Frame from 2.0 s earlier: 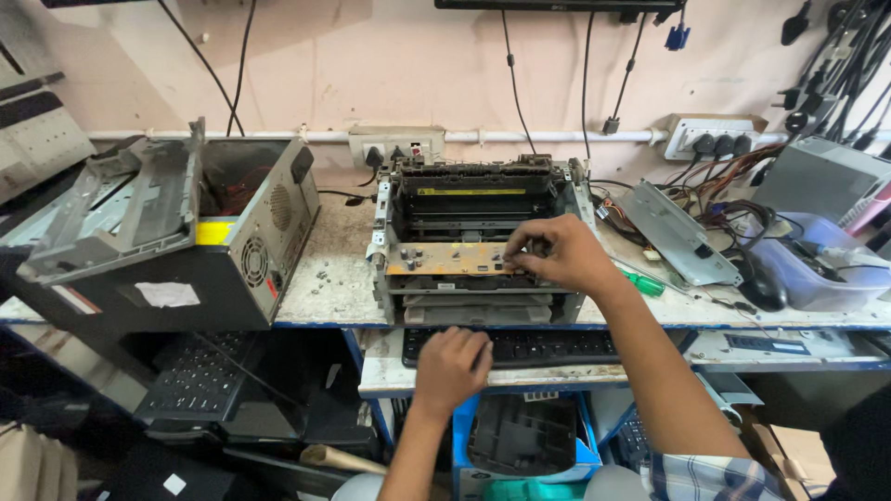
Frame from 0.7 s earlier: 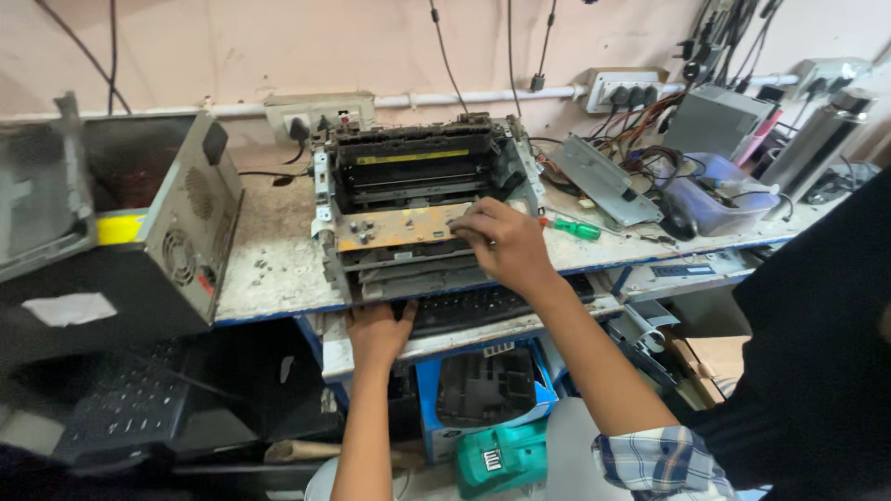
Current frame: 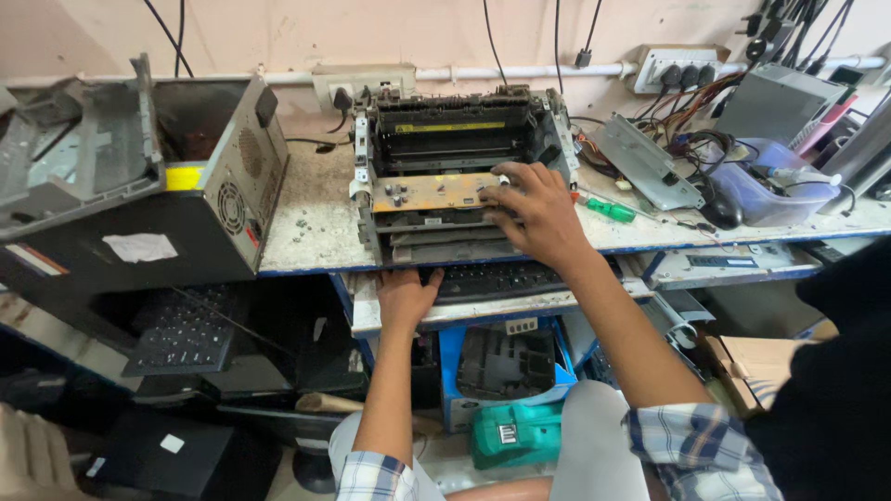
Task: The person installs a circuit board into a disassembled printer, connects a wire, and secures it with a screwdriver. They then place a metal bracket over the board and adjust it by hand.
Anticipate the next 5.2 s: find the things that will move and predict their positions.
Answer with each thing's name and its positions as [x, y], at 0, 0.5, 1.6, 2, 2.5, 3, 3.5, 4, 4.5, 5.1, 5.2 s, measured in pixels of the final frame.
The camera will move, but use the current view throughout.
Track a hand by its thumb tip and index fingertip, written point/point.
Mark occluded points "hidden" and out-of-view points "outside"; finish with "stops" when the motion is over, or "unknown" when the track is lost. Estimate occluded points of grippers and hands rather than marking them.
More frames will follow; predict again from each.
right hand: [491, 221]/[485, 194] [492, 446]/[488, 412] [515, 472]/[516, 460] [514, 477]/[514, 471] [509, 390]/[501, 380] [547, 209]/[531, 155] [531, 205]/[520, 170] [532, 210]/[522, 178] [524, 216]/[515, 168] [421, 206]/[418, 167] [423, 204]/[423, 163]

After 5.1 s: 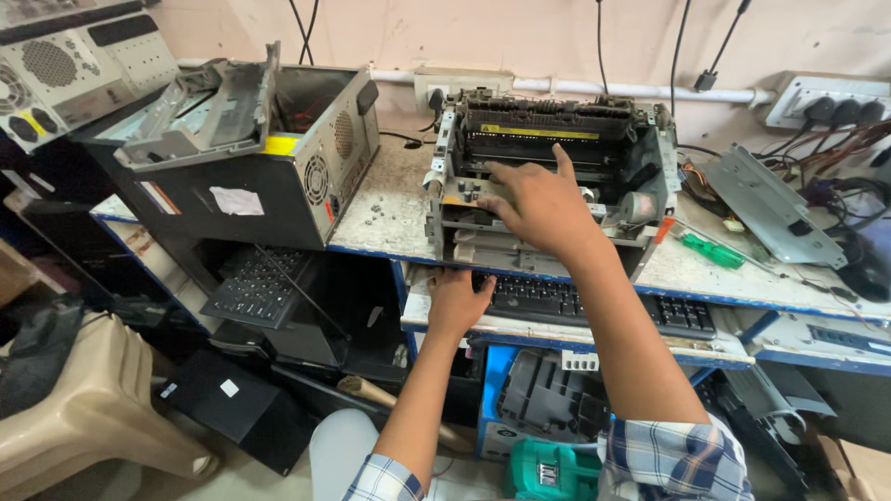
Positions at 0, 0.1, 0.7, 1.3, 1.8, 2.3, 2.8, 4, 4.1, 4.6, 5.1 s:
green-handled screwdriver: [709, 249] [709, 249] [709, 249] [724, 216] [864, 116] [823, 131] [692, 168] [691, 144] [705, 140] [795, 101] [669, 99]
small metal screw: hidden hidden hidden hidden [381, 208] [380, 223] [529, 243] [559, 248] [563, 246] [653, 206] [614, 210]
left hand: [493, 280]/[468, 250] [495, 280]/[471, 250] [488, 279]/[465, 259] [486, 278]/[479, 274] [392, 216]/[383, 204] [398, 210]/[394, 213] [531, 249]/[527, 238] [559, 257]/[557, 243] [566, 256]/[562, 240] [519, 301]/[510, 291] [494, 286]/[471, 263]
right hand: [485, 204]/[490, 166] [488, 203]/[496, 163] [700, 169]/[714, 160] [718, 219]/[740, 205] outside/[872, 122] [850, 118]/outside [695, 158]/[743, 115] [656, 171]/[754, 88] [668, 165]/[767, 89] [744, 120]/[870, 53] [652, 127]/[691, 66]

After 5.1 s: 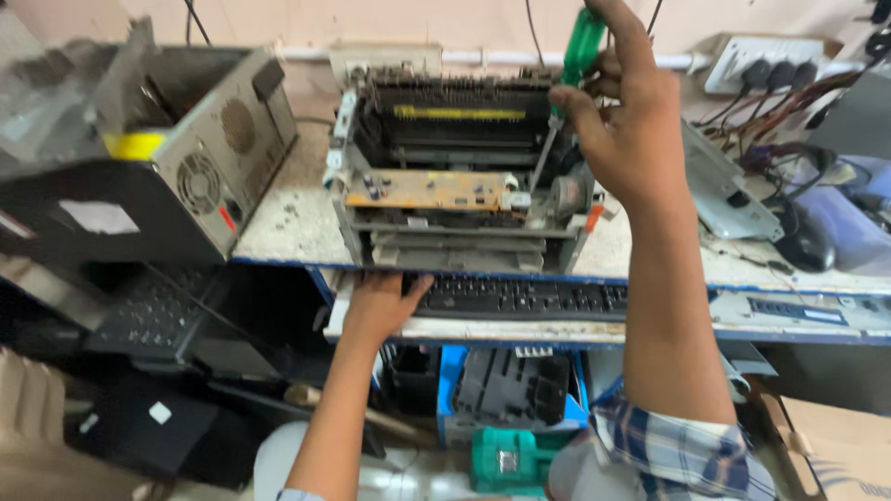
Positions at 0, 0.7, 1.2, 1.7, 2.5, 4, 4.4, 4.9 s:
green-handled screwdriver: [575, 63] [586, 64] [581, 69] [583, 70] [596, 68] [620, 104] [613, 104] [608, 87]
small metal screw: [529, 198] [546, 197] [543, 197] [535, 205] [543, 200] [514, 220] stops
left hand: [428, 282]/[403, 258] [420, 277]/[398, 258] [421, 277]/[403, 258] [420, 277]/[401, 259] [424, 280]/[401, 261] [516, 234]/[521, 221] [515, 239]/[516, 222] [523, 242]/[518, 213]
right hand: [562, 97]/[595, 20] [565, 99]/outside [559, 103]/outside [557, 98]/[606, 2] [569, 97]/[619, 6] [583, 135]/[680, 20] [572, 147]/[664, 31] [568, 139]/[662, 4]

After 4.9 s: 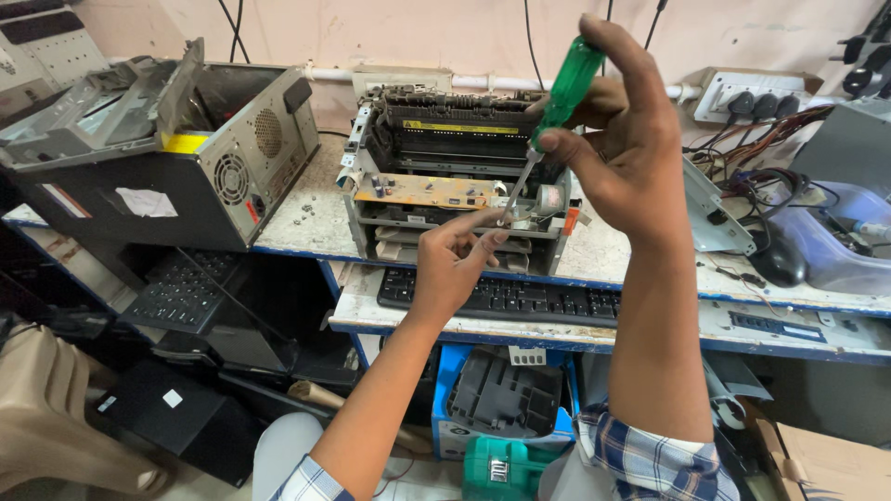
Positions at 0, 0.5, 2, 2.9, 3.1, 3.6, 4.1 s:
green-handled screwdriver: [562, 97] [593, 74] [555, 98] [555, 101] [555, 100] [557, 99] [562, 98]
small metal screw: [504, 218] [531, 192] [523, 197] hidden hidden hidden hidden
left hand: [507, 235]/[505, 211] [447, 291]/[437, 285] [433, 278]/[414, 257] stops
right hand: [535, 139]/[596, 37] [571, 108]/[614, 24] [544, 128]/[564, 55] [544, 127]/[565, 57] [545, 127]/[566, 59] [546, 126]/[570, 64] [552, 128]/[577, 64]

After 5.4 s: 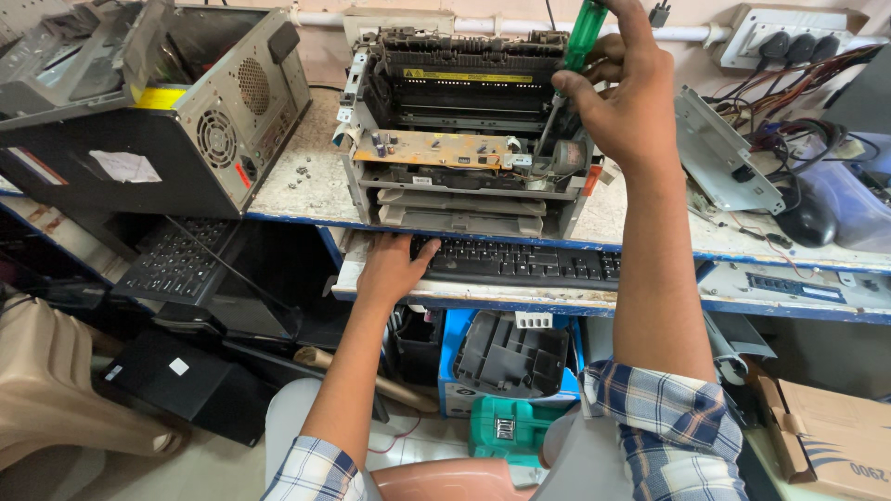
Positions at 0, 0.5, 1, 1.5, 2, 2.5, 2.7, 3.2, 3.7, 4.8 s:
green-handled screwdriver: [579, 46] [571, 47] [559, 47] [571, 44] [563, 48] [576, 53] [565, 46] [562, 42] [568, 41] [561, 44]
right hand: [562, 79]/outside [562, 54]/outside [546, 75]/outside [545, 46]/outside [539, 42]/outside [558, 42]/outside [544, 68]/[576, 2] [550, 51]/outside [552, 51]/outside [550, 61]/outside

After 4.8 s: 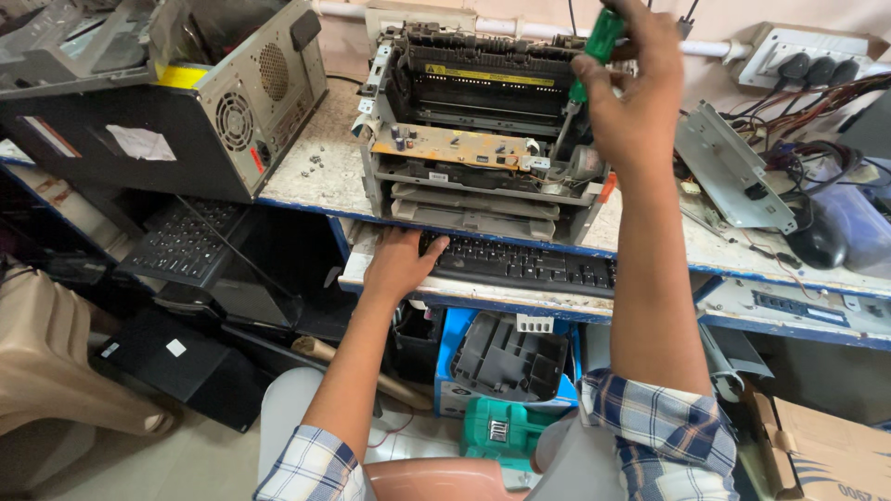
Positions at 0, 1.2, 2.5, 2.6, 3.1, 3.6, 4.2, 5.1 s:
green-handled screwdriver: [594, 50] [597, 49] [603, 56] [606, 55] [591, 52] [577, 52] [592, 56] [730, 73]
right hand: [581, 67]/outside [585, 71]/[621, 3] [586, 72]/[615, 10] [584, 65]/[619, 1] [582, 77]/[608, 7] [571, 71]/[594, 5] [581, 83]/[618, 13] [704, 99]/[721, 81]

